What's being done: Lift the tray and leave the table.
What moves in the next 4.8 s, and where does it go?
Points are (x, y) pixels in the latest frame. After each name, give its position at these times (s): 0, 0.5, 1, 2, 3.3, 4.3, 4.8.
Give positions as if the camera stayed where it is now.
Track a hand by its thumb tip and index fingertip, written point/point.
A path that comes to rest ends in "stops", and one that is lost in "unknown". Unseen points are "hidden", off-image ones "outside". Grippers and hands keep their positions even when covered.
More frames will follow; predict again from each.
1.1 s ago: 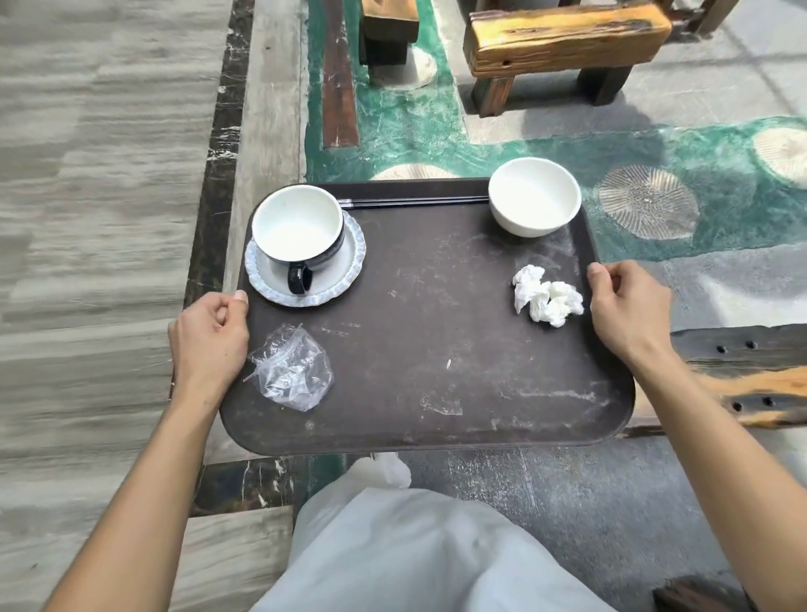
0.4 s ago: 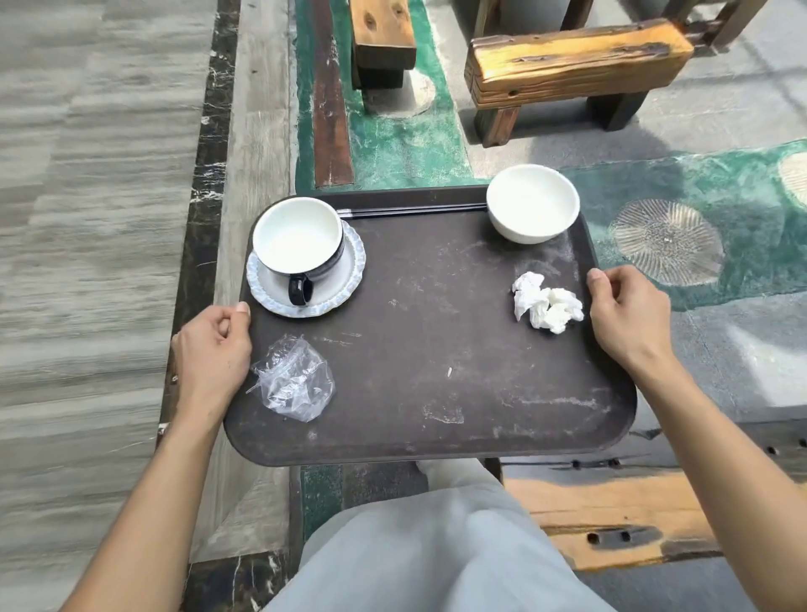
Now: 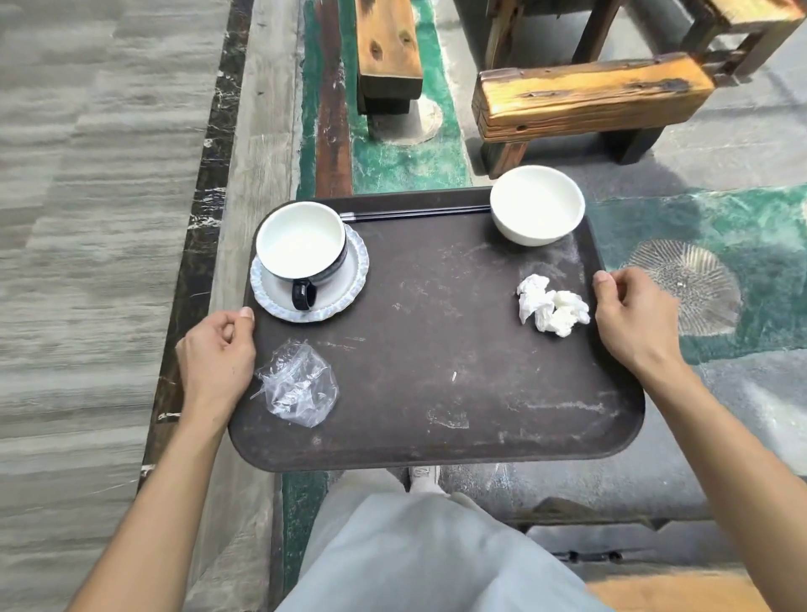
dark brown serving tray: (430, 327) (415, 208) (395, 108) outside outside outside outside
left hand: (244, 308)/(243, 340) (263, 185)/(264, 212) (262, 83)/(261, 112) outside outside outside outside
right hand: (604, 272)/(604, 290) (559, 164)/(561, 184) (526, 73)/(526, 94) outside outside outside outside

